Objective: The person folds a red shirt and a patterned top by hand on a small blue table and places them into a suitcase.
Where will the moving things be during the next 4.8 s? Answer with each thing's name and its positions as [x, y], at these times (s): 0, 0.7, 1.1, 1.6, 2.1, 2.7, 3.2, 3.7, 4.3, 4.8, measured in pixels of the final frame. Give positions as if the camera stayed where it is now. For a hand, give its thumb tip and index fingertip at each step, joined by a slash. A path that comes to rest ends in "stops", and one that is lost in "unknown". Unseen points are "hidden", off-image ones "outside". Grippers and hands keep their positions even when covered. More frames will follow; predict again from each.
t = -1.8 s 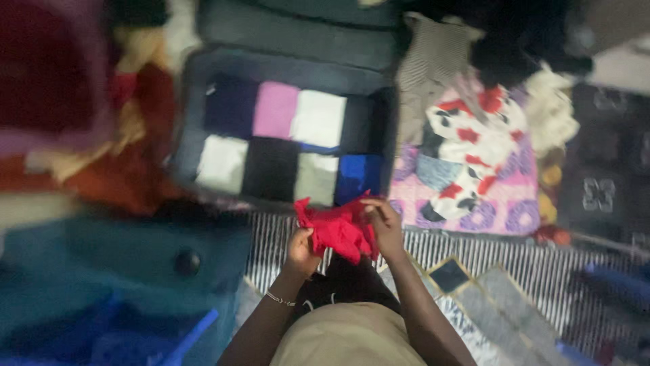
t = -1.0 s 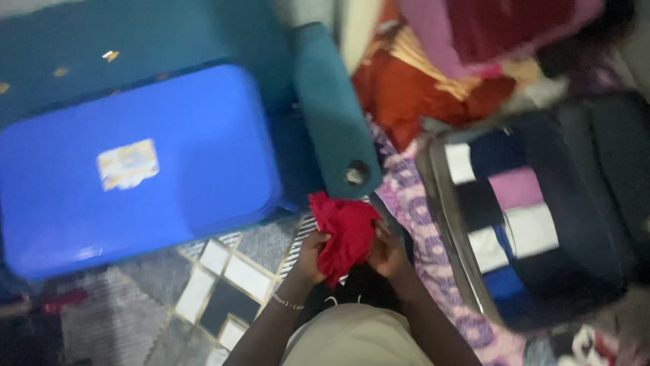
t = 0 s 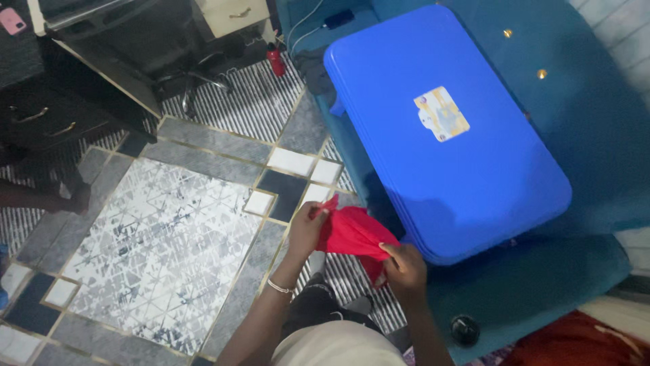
red ruffled shirt: [355, 234] [324, 178] [332, 156] [376, 129] [386, 98] [405, 59] [387, 86] [374, 86] [392, 57] [383, 96]
left hand: [325, 213]/[321, 209] [328, 200]/[327, 182] [329, 168]/[322, 148] [327, 126]/[325, 116] [338, 70]/[338, 63] [341, 60]/[351, 44] [336, 87]/[334, 74] [319, 52]/[329, 41] [331, 68]/[341, 54] [332, 110]/[336, 100]
right hand: [389, 258]/[384, 245] [335, 187]/[339, 179] [350, 156]/[352, 149] [432, 132]/[438, 124] [452, 112]/[454, 108] [430, 130]/[438, 125] [400, 136]/[408, 132] [442, 126]/[450, 115] [428, 128]/[429, 112] [405, 147]/[409, 141]

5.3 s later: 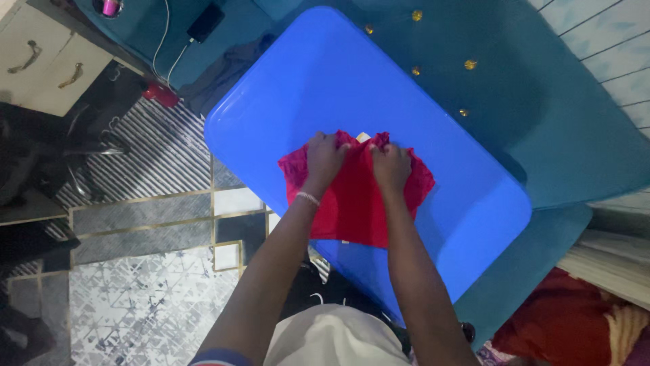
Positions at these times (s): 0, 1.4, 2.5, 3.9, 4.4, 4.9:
red ruffled shirt: [355, 193] [355, 197] [369, 199] [358, 202] [367, 197] [364, 196]
left hand: [346, 145]/[335, 139] [350, 216]/[332, 189] [328, 244]/[323, 217] [326, 199]/[321, 195] [337, 172]/[342, 161] [372, 144]/[375, 141]
right hand: [373, 148]/[386, 150] [371, 187]/[382, 166] [361, 259]/[370, 235] [380, 243]/[388, 234] [394, 223]/[408, 218] [413, 196]/[420, 196]

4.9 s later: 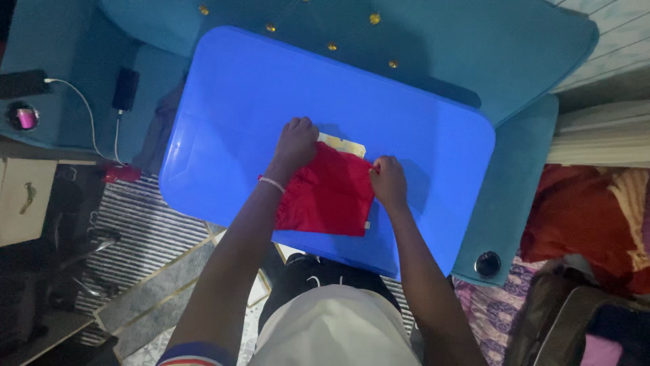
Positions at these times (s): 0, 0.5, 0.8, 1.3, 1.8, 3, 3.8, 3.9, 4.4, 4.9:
red ruffled shirt: [327, 191] [321, 208] [321, 212] [321, 210] [321, 207] [325, 213] [305, 207] stops
left hand: [311, 142]/[312, 138] [295, 226]/[294, 226] [299, 238]/[298, 237] [328, 210]/[330, 196] [324, 207]/[320, 186] [327, 220]/[321, 203] [291, 217]/[281, 209] [288, 220]/[278, 212] [283, 229]/[277, 227] [296, 225]/[293, 229]
right hand: [372, 169]/[377, 167] [365, 229]/[366, 225] [367, 233]/[366, 229] [345, 217]/[348, 200] [357, 206]/[376, 189] [356, 203]/[364, 194] [308, 216]/[306, 210] [305, 220]/[301, 215] [287, 231]/[280, 209] [295, 246]/[283, 216]

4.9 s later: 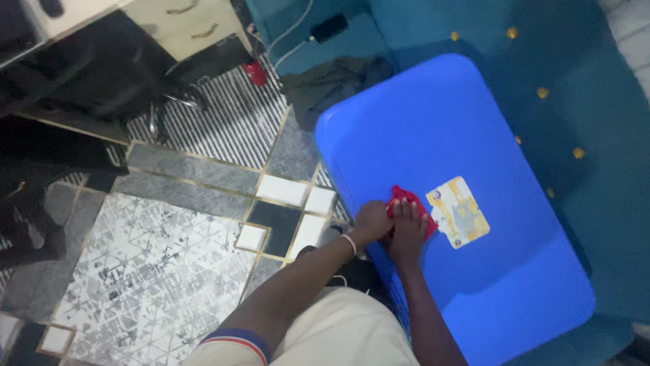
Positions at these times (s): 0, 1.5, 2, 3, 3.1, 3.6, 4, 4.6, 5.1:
red ruffled shirt: [410, 213] [375, 206] [382, 221] [410, 219] [410, 219] [413, 218] [414, 216] [407, 219] [398, 210]
left hand: [391, 216]/[383, 215] [346, 197]/[345, 193] [366, 209]/[370, 204] [398, 214]/[394, 200] [397, 214]/[394, 199] [396, 210]/[392, 199] [398, 215]/[392, 206] [401, 216]/[400, 211] [391, 206]/[398, 195]
right hand: [381, 230]/[399, 202] [378, 211]/[388, 194] [398, 220]/[398, 208] [418, 224]/[433, 209] [409, 223]/[421, 207] [401, 217]/[415, 201] [401, 216]/[415, 199] [407, 217]/[416, 204] [419, 215]/[409, 202]

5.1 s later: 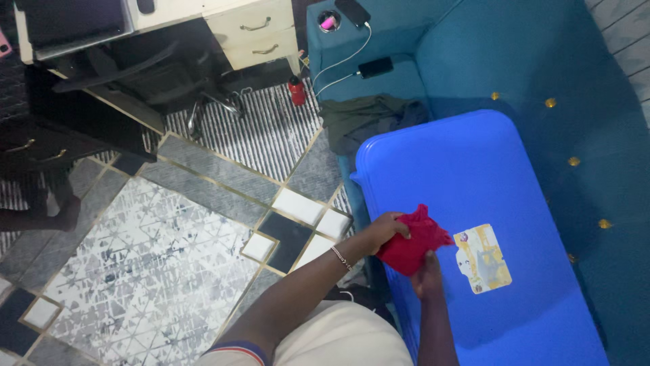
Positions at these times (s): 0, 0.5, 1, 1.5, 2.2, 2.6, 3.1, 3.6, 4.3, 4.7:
red ruffled shirt: [411, 241] [411, 251] [421, 298] outside outside outside outside outside outside outside
left hand: [408, 235]/[415, 226] [407, 237]/[419, 228] [461, 293]/[466, 290] outside outside outside outside outside outside outside
right hand: [431, 250]/[421, 236] [432, 257]/[426, 241] [464, 332]/[468, 318] outside outside outside outside outside outside outside

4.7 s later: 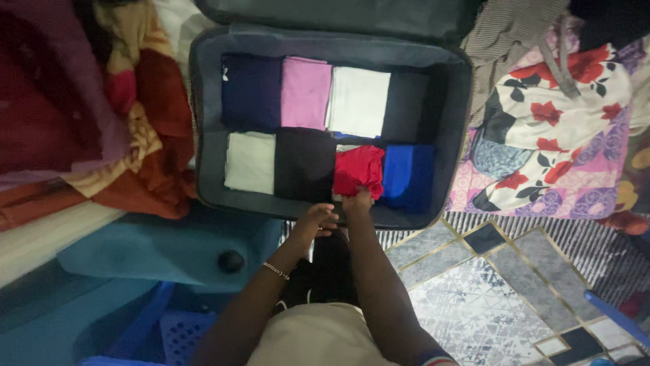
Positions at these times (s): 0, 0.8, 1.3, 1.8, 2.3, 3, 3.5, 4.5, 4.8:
red ruffled shirt: [359, 171] [364, 176] [398, 26] stops
beige checked strappy top: [503, 36] [503, 36] [503, 36] [503, 36] [503, 36] outside outside [463, 97] [281, 250]
left hand: [327, 210]/[331, 208] [324, 209]/[328, 206] [321, 168]/[327, 166] [364, 95]/[370, 96] [423, 35]/[426, 37] outside/[470, 0] outside/[483, 4] [398, 158]/[395, 132] [351, 192]/[330, 173]
right hand: [359, 177]/[361, 175] [367, 171]/[370, 166] [369, 141]/[364, 137] [452, 94]/[448, 89] [525, 14]/[523, 8] outside outside [447, 88]/[437, 68] [365, 174]/[355, 161]

